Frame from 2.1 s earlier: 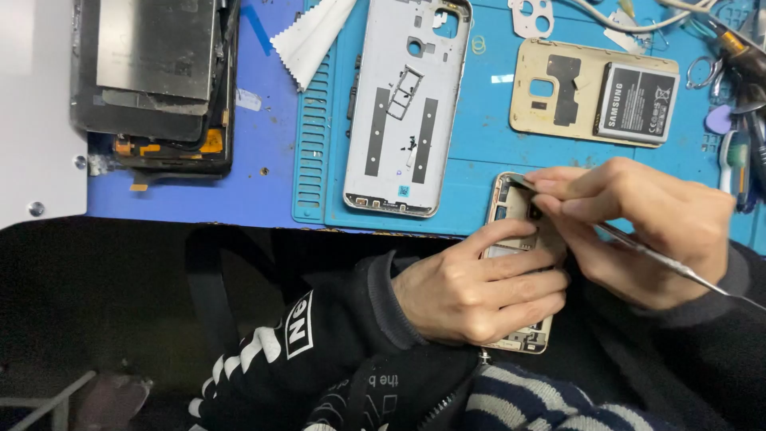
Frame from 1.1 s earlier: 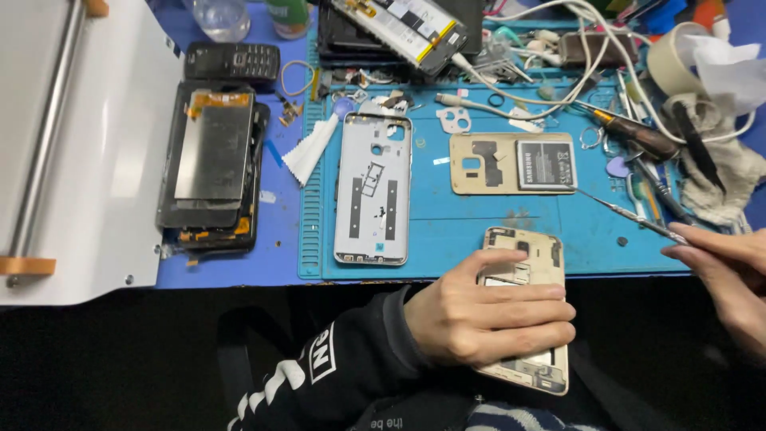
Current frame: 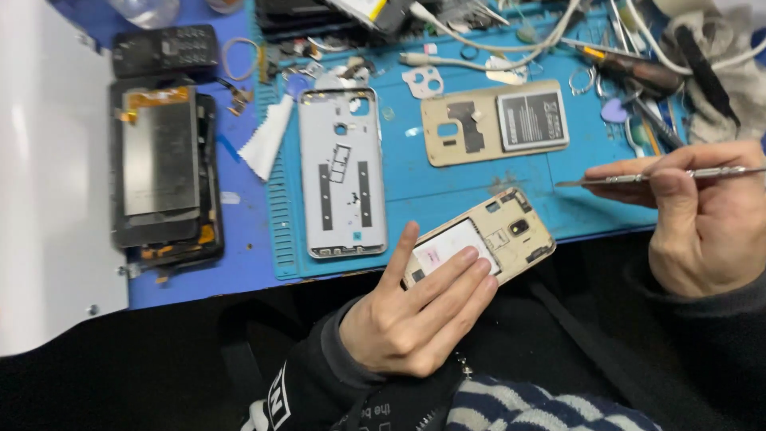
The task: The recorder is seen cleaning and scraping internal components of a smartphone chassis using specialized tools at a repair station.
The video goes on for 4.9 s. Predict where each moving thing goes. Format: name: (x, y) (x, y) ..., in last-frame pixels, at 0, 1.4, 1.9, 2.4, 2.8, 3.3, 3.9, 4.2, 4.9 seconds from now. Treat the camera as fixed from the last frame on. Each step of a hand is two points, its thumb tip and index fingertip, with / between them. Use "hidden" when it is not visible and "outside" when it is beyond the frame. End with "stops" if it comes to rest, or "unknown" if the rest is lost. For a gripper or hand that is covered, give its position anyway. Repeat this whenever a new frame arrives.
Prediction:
gold smartphone chassis: (474, 248) (510, 246) (509, 248) (508, 247) (508, 248) (509, 244) (525, 246) (524, 252) (526, 243)
metal scraping tool: (682, 175) (661, 228) (669, 227) (664, 204) (667, 182) (644, 270) (670, 208) (632, 223) (642, 210)
left hand: (473, 303)/(489, 283) (499, 301)/(523, 276) (497, 301)/(522, 276) (497, 298)/(521, 273) (497, 302)/(520, 274) (500, 296)/(522, 272) (508, 302)/(533, 278) (505, 309)/(531, 284) (505, 305)/(534, 277)
right hand: (663, 157)/(654, 162) (582, 208)/(580, 201) (572, 204)/(601, 200) (580, 201)/(587, 192) (586, 184)/(603, 178) (572, 216)/(574, 208) (575, 195)/(588, 182) (575, 211)/(572, 195) (579, 204)/(573, 189)

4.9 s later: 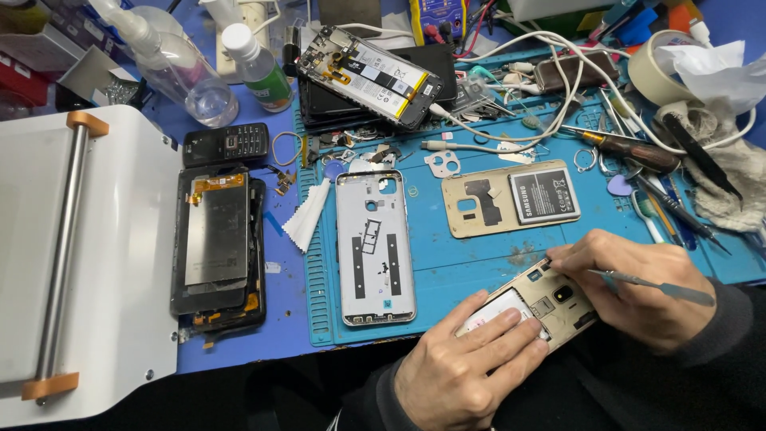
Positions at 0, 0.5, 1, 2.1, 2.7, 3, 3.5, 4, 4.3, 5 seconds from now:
gold smartphone chassis: (528, 312) (527, 313) (531, 318) (514, 311) (508, 306) (511, 308) (515, 310) stops
metal scraping tool: (630, 280) (616, 279) (648, 280) (694, 276) (718, 366) (655, 346) (731, 329) (749, 314) (738, 301) (652, 238)
left hand: (516, 374)/(540, 345) (516, 369)/(538, 345) (517, 374)/(542, 351) (507, 360)/(524, 329) (504, 343)/(519, 320) (507, 345)/(522, 322) (511, 348)/(525, 322) stops
right hand: (575, 277)/(564, 262) (568, 284)/(559, 264) (577, 281)/(569, 265) (626, 268)/(659, 256) (640, 329)/(620, 317) (590, 302)/(593, 296) (644, 313)/(639, 310) (657, 314)/(648, 319) (651, 309)/(650, 307) (613, 256)/(620, 237)

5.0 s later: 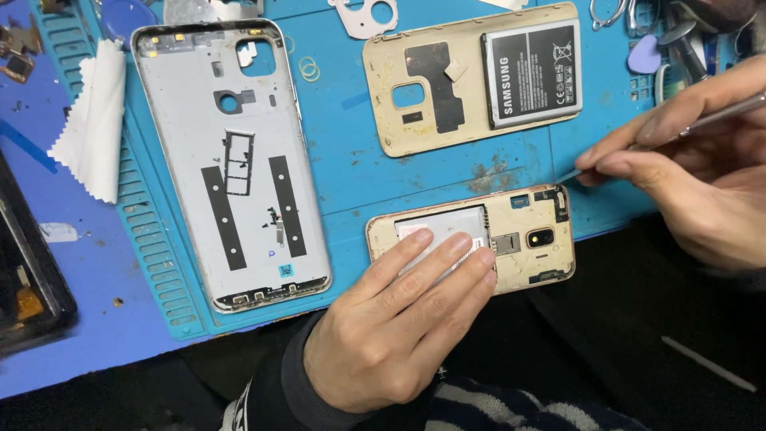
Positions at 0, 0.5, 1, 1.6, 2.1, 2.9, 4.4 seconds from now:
metal scraping tool: (706, 121) (695, 140) (692, 155) (691, 127) (623, 74) (732, 125) (697, 186)
right hand: (622, 138)/(652, 110) (589, 174)/(607, 186) (583, 178)/(615, 144) (590, 162)/(628, 124) (553, 161)/(562, 139) (634, 140)/(632, 154) (584, 183)/(628, 181)

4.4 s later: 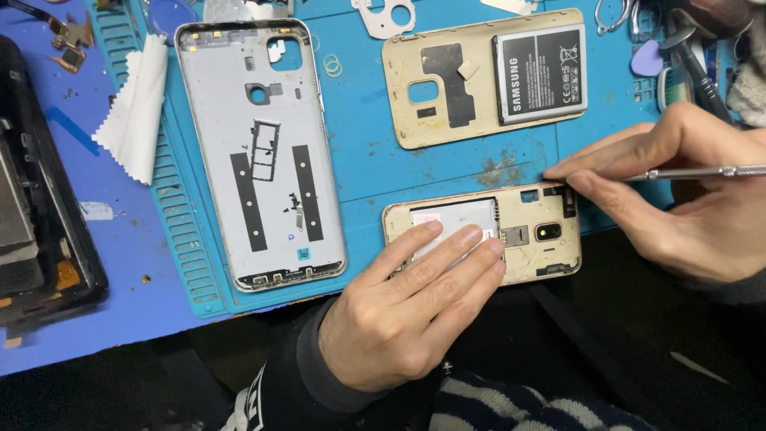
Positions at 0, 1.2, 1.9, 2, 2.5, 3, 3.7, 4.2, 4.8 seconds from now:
metal scraping tool: (694, 172) (661, 138) (628, 138) (643, 136) (616, 126) (586, 126) (588, 113) (650, 118) (612, 120)
left hand: (469, 294)/(494, 263) (464, 305)/(488, 269) (461, 307)/(491, 271) (461, 303)/(487, 269) (463, 301)/(487, 271) (463, 310)/(486, 271) stops
right hand: (589, 174)/(630, 169) (565, 168)/(597, 164) (525, 178)/(550, 170) (544, 172)/(568, 170) (518, 175)/(544, 168) (493, 180)/(520, 169) (502, 172)/(529, 162) (563, 147)/(591, 130) (526, 172)/(544, 160)

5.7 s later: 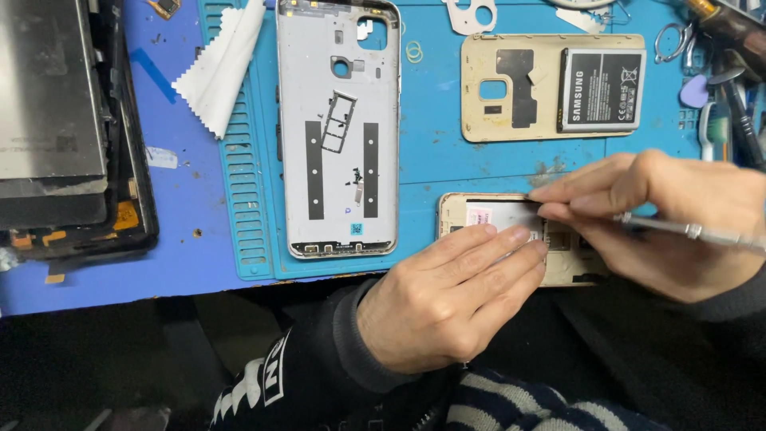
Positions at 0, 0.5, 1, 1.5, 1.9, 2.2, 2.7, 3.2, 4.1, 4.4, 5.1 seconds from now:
gold smartphone chassis: (528, 239) (527, 242) (528, 243) (527, 242) (527, 243) (534, 254) (549, 263) (550, 276) (538, 260) (533, 262) (529, 265)
metal scraping tool: (670, 226) (680, 201) (687, 198) (654, 145) (638, 139) (667, 107) outside (696, 152) (728, 192) (697, 181) (639, 176)
left hand: (503, 291)/(532, 263) (504, 297)/(532, 265) (506, 296)/(534, 267) (503, 297)/(532, 265) (503, 299)/(534, 267) (509, 310)/(543, 278) (514, 312)/(554, 288) (509, 321)/(558, 298) (510, 316)/(543, 283) (510, 314)/(539, 283) (509, 318)/(534, 288)
right hand: (561, 213)/(594, 205) (570, 203)/(592, 195) (577, 202)/(599, 204) (546, 186)/(573, 181) (537, 185)/(566, 182) (520, 190)/(550, 180) (720, 173)/(701, 154) (700, 150)/(692, 156) (633, 187)/(657, 175) (611, 191)/(639, 175) (560, 199)/(582, 189)

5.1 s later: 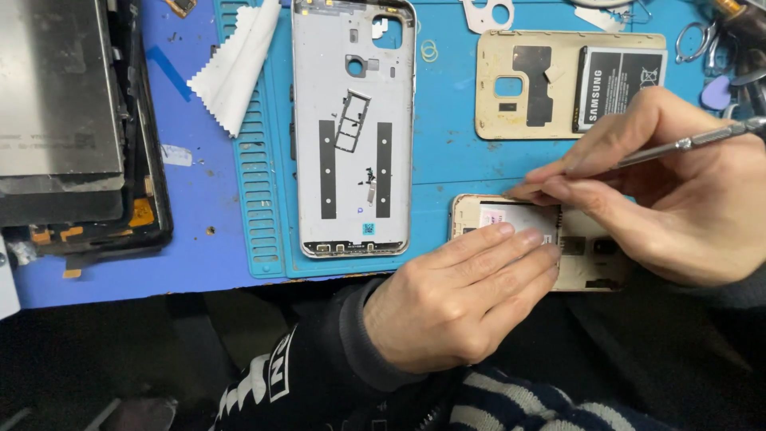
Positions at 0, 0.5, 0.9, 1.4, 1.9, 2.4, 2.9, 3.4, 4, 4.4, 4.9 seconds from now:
metal scraping tool: (658, 151) (680, 149) (674, 159) (677, 156) (656, 150) (659, 170) (659, 157) (655, 146) (652, 149) (631, 140) (619, 146)
right hand: (574, 177)/(598, 165) (591, 164)/(618, 148) (591, 181)/(609, 166) (598, 165)/(613, 158) (575, 177)/(599, 164) (570, 187)/(596, 169) (571, 182)/(593, 168) (575, 179)/(586, 170) (563, 178)/(589, 164) (548, 177)/(572, 163) (544, 179)/(569, 168)

